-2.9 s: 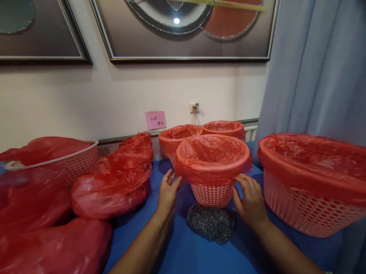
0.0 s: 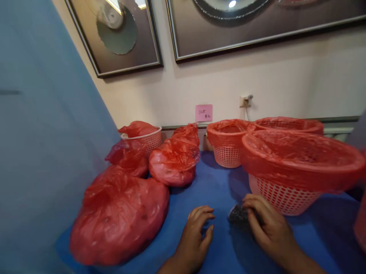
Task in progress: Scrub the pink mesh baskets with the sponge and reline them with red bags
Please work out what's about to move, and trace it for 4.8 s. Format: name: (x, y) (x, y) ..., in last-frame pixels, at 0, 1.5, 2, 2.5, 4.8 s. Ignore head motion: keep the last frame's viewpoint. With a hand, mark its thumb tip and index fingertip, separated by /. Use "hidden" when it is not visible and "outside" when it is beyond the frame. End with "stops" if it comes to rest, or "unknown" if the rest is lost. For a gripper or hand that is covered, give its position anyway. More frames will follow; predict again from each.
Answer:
pale pink mesh basket: (144, 140) hidden (141, 133) (130, 109) hidden
filled red plastic bag: (138, 129) hidden (140, 122) (124, 100) hidden

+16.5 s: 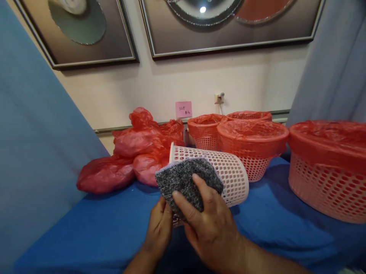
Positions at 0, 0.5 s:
pale pink mesh basket: (213, 178) (203, 181)
dark gray scrubbing sponge: (188, 181) (240, 177)
left hand: (176, 195)/(182, 185) (176, 200)/(185, 193)
right hand: (193, 212)/(177, 192) (242, 194)/(238, 174)

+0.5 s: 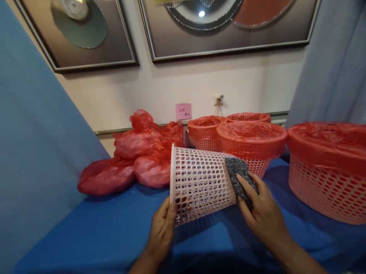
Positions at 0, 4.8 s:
pale pink mesh basket: (203, 183) (182, 194)
dark gray scrubbing sponge: (240, 178) (223, 193)
left hand: (177, 201)/(186, 195) (130, 134)/(124, 127)
right hand: (242, 195)/(238, 175) (226, 206)/(222, 190)

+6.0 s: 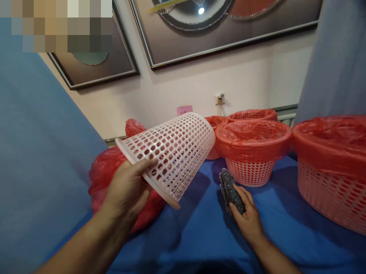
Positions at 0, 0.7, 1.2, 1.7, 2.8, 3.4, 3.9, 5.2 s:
pale pink mesh basket: (170, 155) (182, 173) (188, 175) (181, 165) (184, 158) (184, 157) (185, 157) (187, 157)
dark gray scrubbing sponge: (231, 192) (225, 198) (225, 203) (173, 196) (184, 167) (184, 172) stops
large filled red plastic bag: (123, 199) (123, 199) (123, 199) (121, 206) (123, 190) stops
left hand: (159, 161)/(157, 149) (171, 190)/(171, 181) (162, 204)/(165, 193) (141, 217)/(152, 209) (178, 181)/(182, 177) (175, 182)/(180, 181) (175, 180)/(179, 179) (183, 188)/(187, 182)
right hand: (233, 201)/(233, 186) (228, 206)/(227, 191) (229, 216)/(229, 196) (185, 208)/(174, 185) (184, 183)/(178, 169) (192, 186)/(181, 174) (193, 184)/(184, 172) (193, 183)/(185, 171)

